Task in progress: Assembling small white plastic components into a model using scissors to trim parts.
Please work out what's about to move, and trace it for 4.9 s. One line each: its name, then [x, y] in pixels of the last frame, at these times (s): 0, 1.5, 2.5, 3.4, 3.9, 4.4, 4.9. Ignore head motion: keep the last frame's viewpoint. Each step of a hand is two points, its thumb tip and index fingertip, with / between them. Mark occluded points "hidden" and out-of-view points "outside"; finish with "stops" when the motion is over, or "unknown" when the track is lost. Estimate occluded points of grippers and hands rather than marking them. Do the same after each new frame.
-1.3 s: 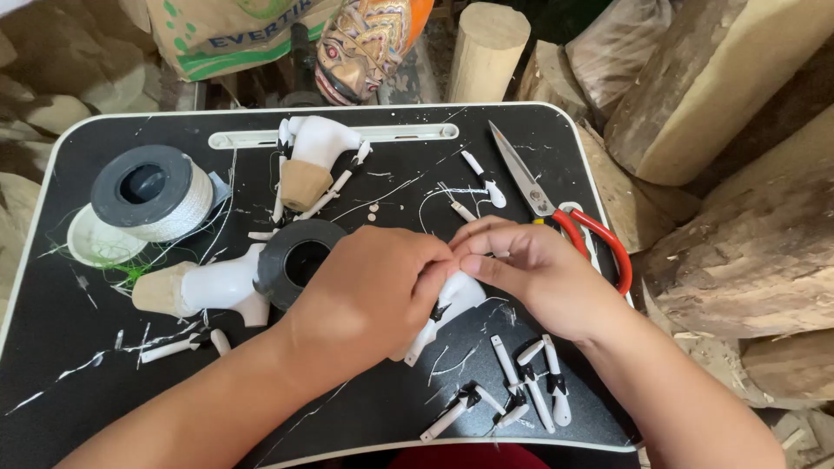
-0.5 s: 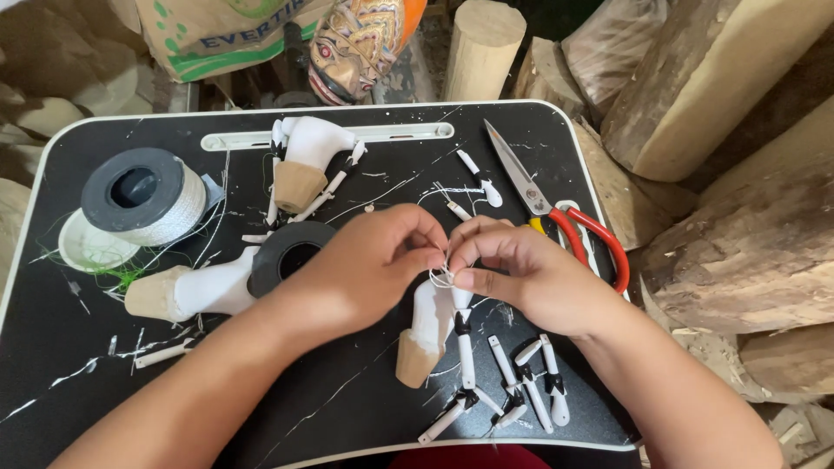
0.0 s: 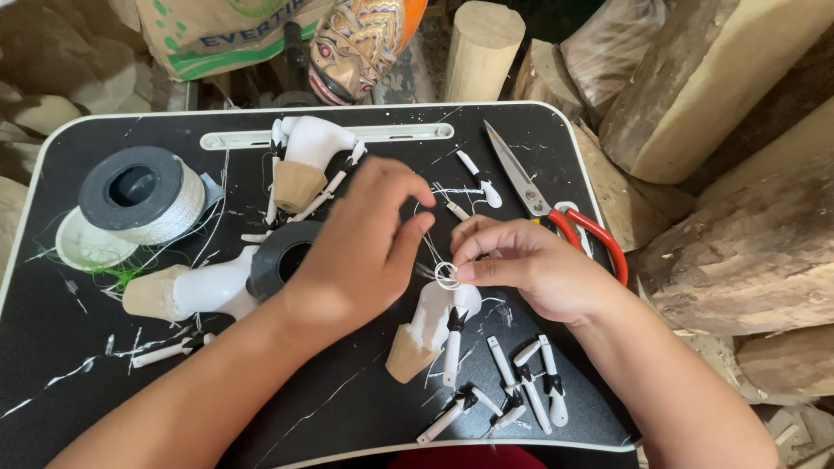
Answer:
left hand: [422, 216]/[427, 204] [431, 290]/[421, 307] [433, 294]/[418, 307] [434, 297]/[437, 278] [437, 292]/[403, 326] [430, 298]/[424, 323] [424, 292]/[427, 249]
right hand: [459, 277]/[457, 278] [453, 288]/[457, 279] [458, 285]/[443, 288] [462, 291]/[452, 299] [460, 292]/[445, 301] [455, 314]/[434, 313] [453, 310]/[443, 279]

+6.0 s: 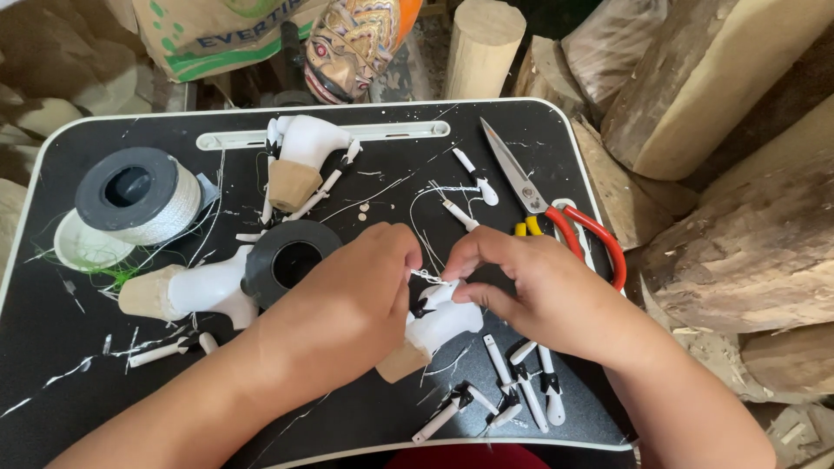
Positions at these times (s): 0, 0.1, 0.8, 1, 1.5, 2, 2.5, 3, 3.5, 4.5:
white puppet torso with wooden base and jointed arm: [433, 328] [433, 329] [433, 332] [430, 333] [432, 333] [431, 334] [435, 325] [442, 324] [455, 319] [426, 226]
left hand: [395, 277]/[408, 279] [402, 276]/[413, 280] [430, 280]/[436, 290] [429, 276]/[435, 278] [381, 231]/[405, 180] [390, 256]/[406, 277] [468, 285]/[470, 238] [475, 292]/[453, 287] [467, 270]/[451, 263] [412, 249]/[420, 242]
right hand: [454, 298]/[451, 279] [453, 297]/[451, 277] [453, 303]/[452, 284] [452, 307]/[454, 287] [452, 307]/[453, 286] [451, 304]/[451, 286] [456, 264]/[443, 262] [467, 258]/[462, 257] [465, 224]/[457, 221] [457, 319]/[443, 313]

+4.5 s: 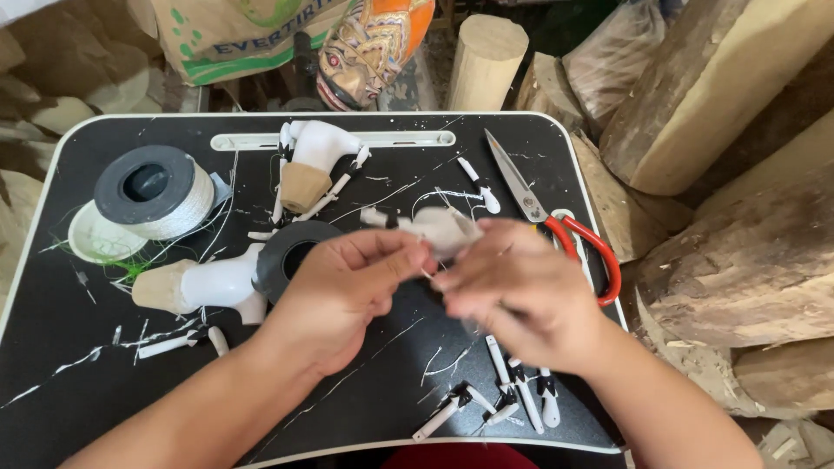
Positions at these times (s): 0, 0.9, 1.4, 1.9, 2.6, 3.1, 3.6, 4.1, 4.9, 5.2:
white puppet torso with wooden base and jointed arm: [437, 231] [453, 307] [456, 301] [438, 311] [429, 273] [435, 309] [428, 315] [424, 313] stops
left hand: [421, 252]/[428, 246] [435, 297]/[451, 287] [446, 293]/[460, 272] [433, 277]/[441, 282] [424, 262]/[425, 277] [443, 290]/[444, 302] [432, 287]/[445, 293] [441, 281]/[447, 284] [436, 265]/[447, 265] [432, 266]/[441, 266]
right hand: [465, 318]/[451, 313] [455, 272]/[449, 270] [452, 269]/[450, 278] [447, 289]/[449, 281] [444, 299]/[443, 285] [467, 287]/[465, 281] [458, 269]/[451, 270] [451, 264]/[449, 262] [449, 266]/[447, 259] [452, 280]/[441, 268]

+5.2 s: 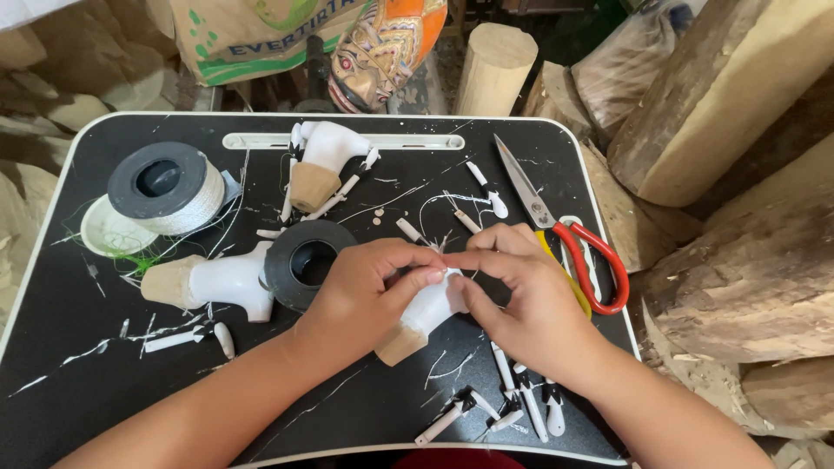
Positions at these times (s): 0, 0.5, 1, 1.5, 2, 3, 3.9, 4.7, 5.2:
white puppet torso with wooden base and jointed arm: [425, 314] [436, 327] [446, 326] [455, 342] [457, 345] [445, 339] [464, 370] [467, 372] [468, 382]
left hand: [437, 266]/[446, 267] [438, 275]/[448, 271] [426, 271]/[412, 263] [432, 279]/[425, 285] [433, 282]/[448, 280] [428, 276]/[423, 283] [428, 324]/[420, 322] [456, 333]/[437, 322] [426, 327]/[423, 346]
right hand: [457, 281]/[446, 268] [444, 278]/[441, 267] [448, 270]/[450, 274] [449, 289]/[446, 290] [451, 287]/[451, 286] [451, 283]/[449, 278] [457, 317]/[456, 317] [452, 314]/[450, 313] [455, 331]/[459, 333]

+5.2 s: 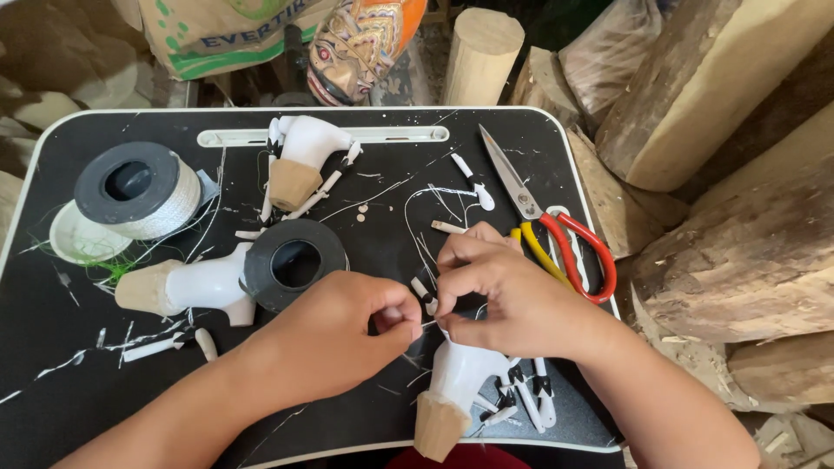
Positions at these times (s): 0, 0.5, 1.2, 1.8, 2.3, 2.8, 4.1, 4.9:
white puppet torso with wooden base and jointed arm: [455, 380] [452, 374] [428, 367] [417, 355] [403, 293] [399, 291] [396, 290] [413, 299]
bunch of white jointed puppet arms: [516, 395] [516, 395] [516, 395] [516, 395] [508, 366] [479, 297] [457, 247] [457, 247]
left hand: [411, 326]/[408, 346] [398, 297]/[397, 321] [409, 270]/[390, 305] [395, 251]/[419, 267] [357, 207]/[371, 237] [367, 213]/[382, 253] [391, 219]/[400, 252] [388, 272]/[431, 238]
right hand: [440, 329]/[445, 331] [439, 311]/[439, 320] [426, 300]/[404, 284] [417, 293]/[419, 289] [477, 414]/[476, 419] [545, 406]/[477, 299] [398, 260]/[386, 242] [443, 215]/[428, 216]

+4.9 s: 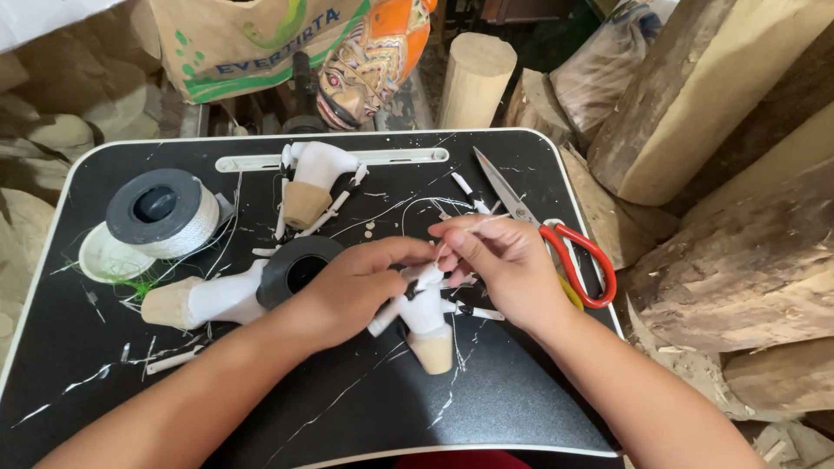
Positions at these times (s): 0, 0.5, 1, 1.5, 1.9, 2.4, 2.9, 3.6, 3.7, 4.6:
white puppet torso with wooden base and jointed arm: [424, 313] [427, 279] [445, 292] [446, 327] [455, 332] [452, 332] [448, 344] [430, 325] [429, 323] [401, 300]
scissors with red and yellow handles: [526, 221] [526, 221] [526, 221] [526, 221] [526, 221] [526, 221] [526, 221] [528, 226] [528, 224] [541, 250]
left hand: [400, 288]/[438, 255] [447, 311]/[435, 240] [461, 326]/[447, 270] [437, 334]/[460, 276] [452, 295]/[463, 284] [450, 286]/[460, 271] [444, 297]/[450, 292] [427, 263]/[432, 266] [420, 257]/[429, 257] [393, 226]/[395, 234]
right hand: [451, 233]/[436, 234] [490, 213]/[473, 220] [504, 213]/[486, 216] [510, 246]/[489, 249] [478, 248]/[464, 257] [485, 228]/[470, 238] [480, 238]/[467, 251] [544, 286]/[547, 218] [536, 276]/[552, 233] [569, 328]/[541, 245]

